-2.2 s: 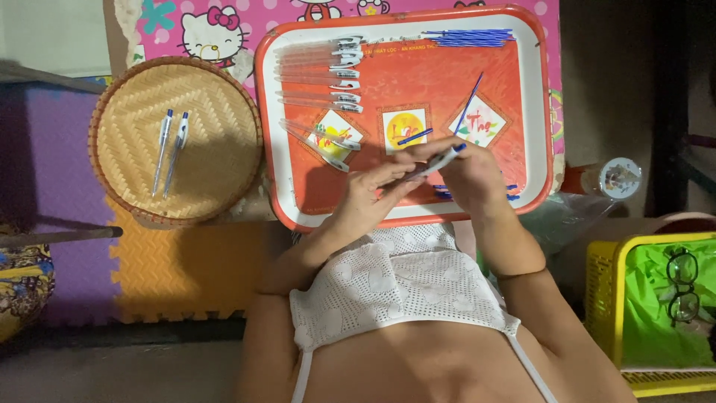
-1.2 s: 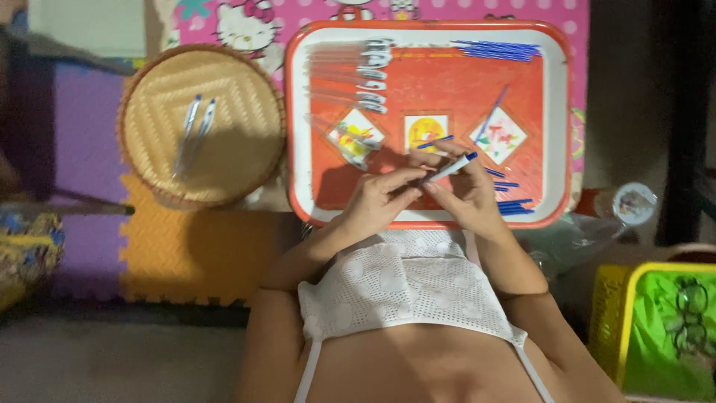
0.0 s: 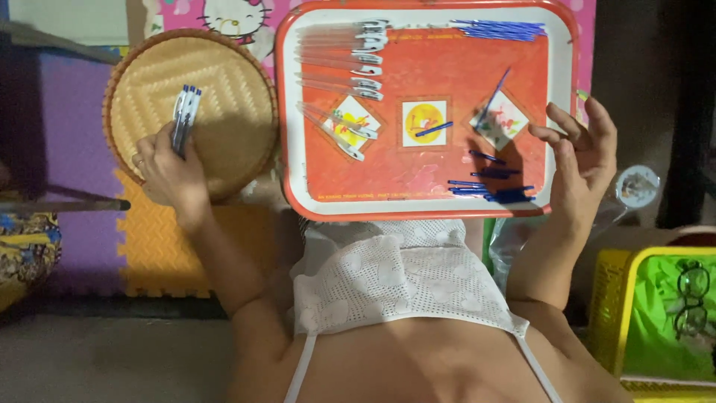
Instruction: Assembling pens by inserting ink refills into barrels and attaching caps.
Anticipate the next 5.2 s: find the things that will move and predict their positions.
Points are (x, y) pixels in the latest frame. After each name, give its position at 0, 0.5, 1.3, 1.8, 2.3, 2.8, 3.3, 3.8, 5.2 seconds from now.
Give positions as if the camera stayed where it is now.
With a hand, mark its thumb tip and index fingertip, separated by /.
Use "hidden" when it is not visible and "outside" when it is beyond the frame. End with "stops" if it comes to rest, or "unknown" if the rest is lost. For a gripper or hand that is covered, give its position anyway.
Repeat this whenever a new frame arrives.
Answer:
clear pen with white clip and blue button: (185, 118) (193, 136) stops
thin blue ink refill: (492, 96) (492, 96) (509, 80) (521, 135) (504, 180) (463, 181) (495, 147) (507, 147) hidden
clear pen barrel with white clip: (341, 122) (341, 122) (341, 122) (341, 122) (341, 122) (341, 122) (341, 122) (347, 123) (383, 186)
small metal spring: hidden hidden (419, 97) (412, 174) (415, 183) (414, 180) hidden hidden hidden
left hand: (190, 139)/(174, 125) (335, 78)/(336, 80) (416, 103)/(420, 98) (406, 170)/(412, 160) (424, 188)/(423, 171) (427, 181)/(428, 166) (347, 142)/(357, 131) (360, 118)/(361, 123) (380, 183)/(385, 176)
right hand: (557, 140)/(591, 101) (568, 137)/(594, 103) (510, 109)/(499, 84) (500, 144)/(529, 127) (501, 182)/(514, 178) (462, 186)/(467, 182) (518, 146)/(512, 137) (521, 148)/(517, 142) (413, 182)/(399, 149)

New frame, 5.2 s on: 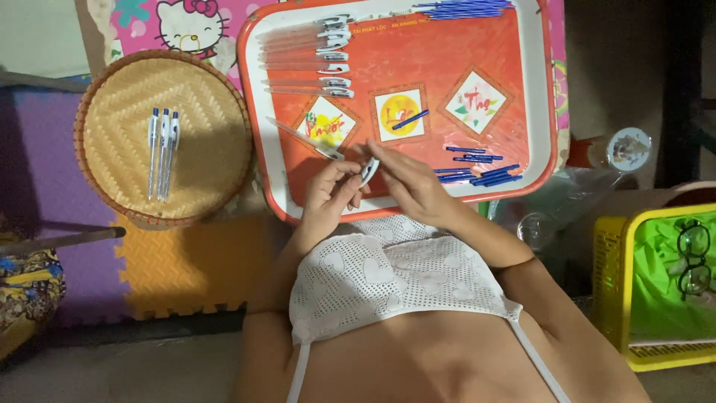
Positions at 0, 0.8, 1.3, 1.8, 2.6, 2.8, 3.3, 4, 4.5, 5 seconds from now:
clear pen barrel with white clip: (360, 181) (362, 163) (378, 165) (401, 188) (412, 185) (417, 188) (413, 184) (396, 182) (394, 171) (149, 132)
blue plastic pen push cap: (465, 150) (456, 145) (433, 181) (461, 152) (439, 150) (448, 152) (440, 146) (410, 153) (414, 149) (147, 98)
left hand: (358, 178)/(363, 171) (364, 162)/(370, 155) (407, 177)/(409, 168) (410, 189)/(425, 202) (420, 186)/(443, 192) (421, 191)/(438, 210) (419, 189)/(434, 202) (402, 193)/(422, 190) (396, 185)/(388, 202) (182, 140)/(171, 124)
right hand: (388, 174)/(368, 143) (461, 153)/(461, 145) (439, 189)/(437, 177) (480, 144)/(470, 145) (431, 148)/(426, 154) (427, 158)/(423, 158) (430, 152)/(424, 155) (428, 167)/(413, 141) (383, 174)/(376, 155) (485, 118)/(498, 82)

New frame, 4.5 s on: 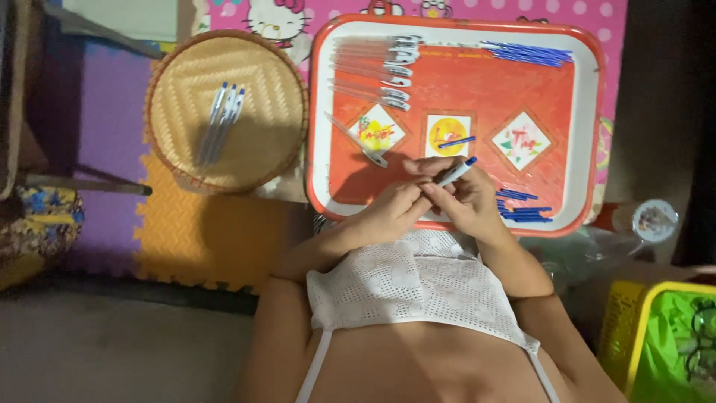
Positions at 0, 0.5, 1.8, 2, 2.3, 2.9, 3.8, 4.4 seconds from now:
clear pen barrel with white clip: (444, 180) (217, 105) (206, 112) stops
short blue plastic pen plunger: (456, 142) (456, 142) (465, 132) (463, 131) (459, 142) (419, 53) (430, 151) (430, 151)
blue plastic pen push cap: (470, 162) (226, 74) (214, 70) stops
left hand: (437, 197)/(425, 212) (237, 120)/(232, 104) (460, 144)/(461, 118) (456, 132)/(454, 123) (447, 143)/(461, 129) (416, 55)/(424, 21) (450, 106)/(450, 78) (442, 78)/(447, 75)
right hand: (426, 184)/(424, 166) (526, 154)/(545, 124) (547, 146)/(564, 120) (547, 137)/(562, 110) (482, 55)/(476, 34) (475, 32)/(471, 18) (474, 84)/(471, 73) (463, 99)/(464, 80)

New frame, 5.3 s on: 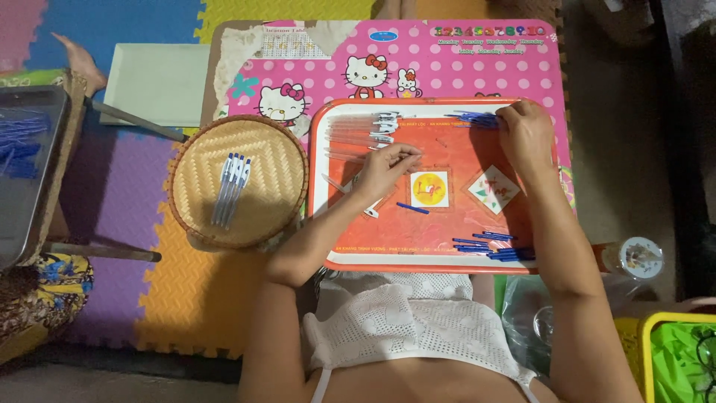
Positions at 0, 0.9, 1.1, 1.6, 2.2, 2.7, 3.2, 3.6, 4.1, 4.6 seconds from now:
clear pen barrel with white clip: (350, 196) (350, 196) (350, 196) (350, 196) (350, 196) (350, 196) (350, 196) (350, 196) (360, 214) (392, 248)
short blue plastic pen plunger: (412, 208) (412, 208) (412, 208) (412, 208) (412, 208) (412, 208) (422, 213) (410, 198) (415, 226) (415, 226)
thin blue ink refill: (492, 116) (466, 143) (457, 146) (441, 154) (502, 145) (581, 202) (523, 209) (496, 211) (494, 213) (468, 218)
small metal spring: (421, 154) (421, 154) (421, 154) (418, 160) (465, 148) (548, 186) (490, 199) (463, 204) (460, 207) (434, 214)
left hand: (418, 156)/(421, 151) (414, 157)/(417, 151) (415, 157)/(417, 151) (421, 162)/(419, 151) (413, 172)/(416, 155) (371, 204)/(378, 195) (419, 215)/(419, 208) (404, 210)/(404, 204) (374, 230)/(369, 217) (397, 237)/(388, 214)
right hand: (499, 118)/(498, 114) (481, 136)/(473, 132) (473, 140)/(467, 137) (450, 145)/(435, 148) (511, 141)/(498, 134) (592, 204)/(590, 196) (533, 209)/(525, 205) (506, 212)/(498, 207) (503, 214)/(494, 208) (470, 215)/(461, 214)

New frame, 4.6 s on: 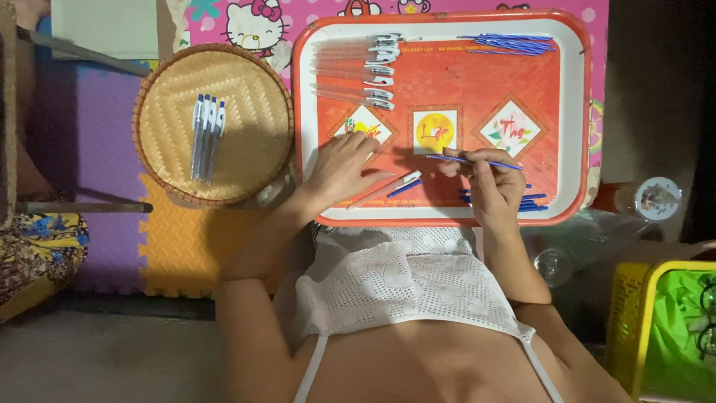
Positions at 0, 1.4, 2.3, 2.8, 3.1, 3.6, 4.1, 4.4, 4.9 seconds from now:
clear pen barrel with white clip: (384, 190) (398, 196) (355, 180) (357, 178) (364, 183) (374, 180) (411, 170) (417, 174) (424, 186)
short blue plastic pen plunger: (404, 188) (404, 188) (423, 176) (455, 169) (455, 169) (455, 169) hidden hidden hidden
thin blue ink refill: (474, 161) (445, 176) hidden hidden hidden hidden hidden hidden hidden
blue plastic pen push cap: hidden hidden hidden hidden (487, 179) (487, 151) (460, 180) (488, 167) (486, 160)
left hand: (389, 178)/(379, 151) (405, 202)/(405, 185) (359, 182)/(360, 170) (362, 180)/(360, 169) (368, 184)/(366, 172) (373, 185)/(377, 170) (431, 178)/(434, 169) (430, 183)/(439, 173) (431, 186)/(430, 194)
right hand: (478, 159)/(466, 156) (434, 185)/(461, 143) (415, 182)/(415, 178) (475, 202)/(478, 176) (482, 191)/(482, 179) (494, 164)/(503, 148) (467, 189)/(469, 177) (485, 169)/(479, 162) (485, 161)/(483, 157)

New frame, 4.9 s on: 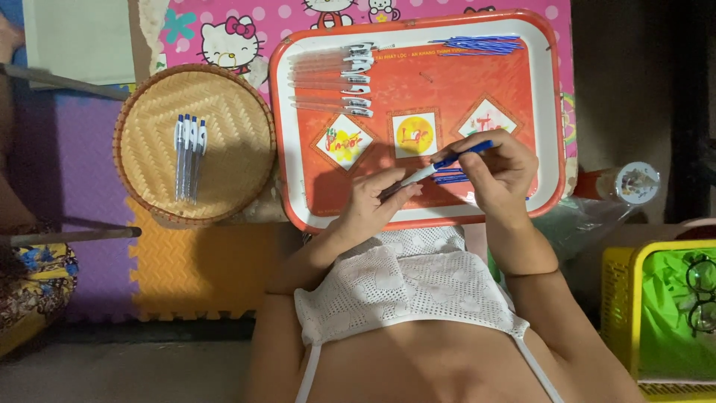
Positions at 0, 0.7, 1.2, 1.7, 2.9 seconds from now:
clear pen barrel with white clip: (407, 182) (406, 175) (412, 162) (418, 163) (424, 174)
blue plastic pen push cap: (464, 153) (433, 153) (438, 140) (443, 144) (455, 153)
left hand: (414, 181)/(414, 190) (417, 180)/(423, 184) (417, 176)/(424, 168) (412, 177)/(412, 174) (411, 194)/(405, 216)
right hand: (462, 155)/(461, 150) (448, 158)/(433, 141) (411, 174)/(435, 114) (394, 169)/(400, 130) (412, 178)/(415, 168)

